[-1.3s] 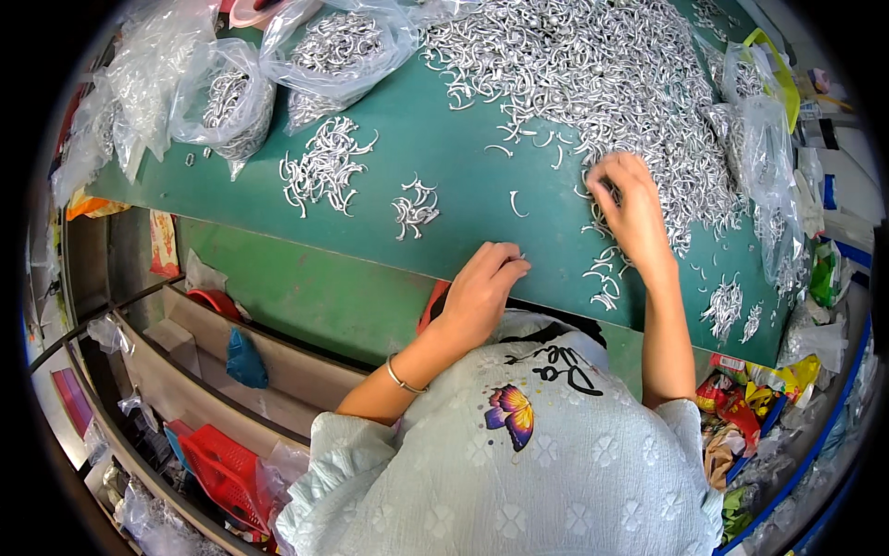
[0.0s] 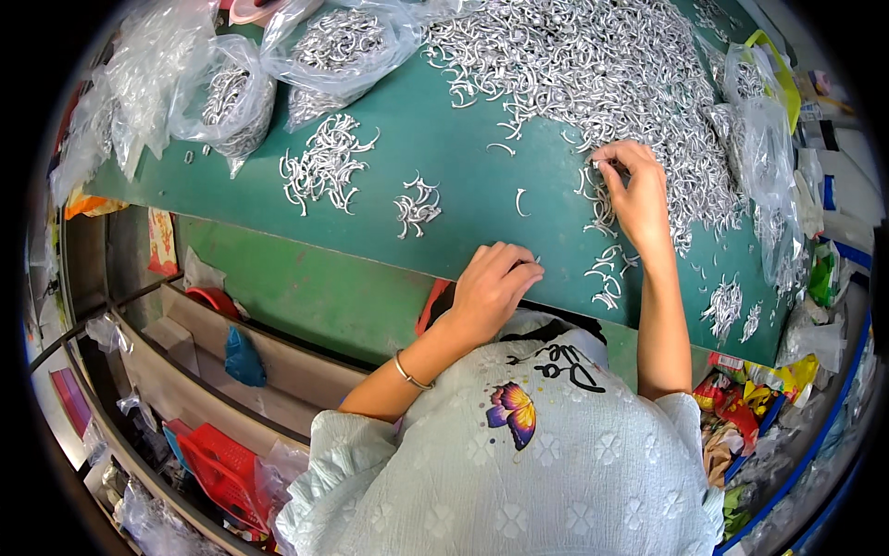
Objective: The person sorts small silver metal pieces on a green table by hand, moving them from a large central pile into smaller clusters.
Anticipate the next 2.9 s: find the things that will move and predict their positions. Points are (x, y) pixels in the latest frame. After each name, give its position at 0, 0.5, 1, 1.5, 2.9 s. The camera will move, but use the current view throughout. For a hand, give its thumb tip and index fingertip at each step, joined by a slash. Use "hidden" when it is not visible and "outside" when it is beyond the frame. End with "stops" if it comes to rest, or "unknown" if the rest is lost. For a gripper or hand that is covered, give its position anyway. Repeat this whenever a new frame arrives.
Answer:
curved silver metal piece: (596, 164) (472, 207) (448, 212) stops
small bunch of silver metal pieces: hidden hidden hidden (546, 110) (524, 194)
right hand: (600, 170)/(595, 159) (470, 213)/(471, 201) (555, 187)/(560, 185) (518, 134)/(517, 111) (586, 171)/(590, 158)

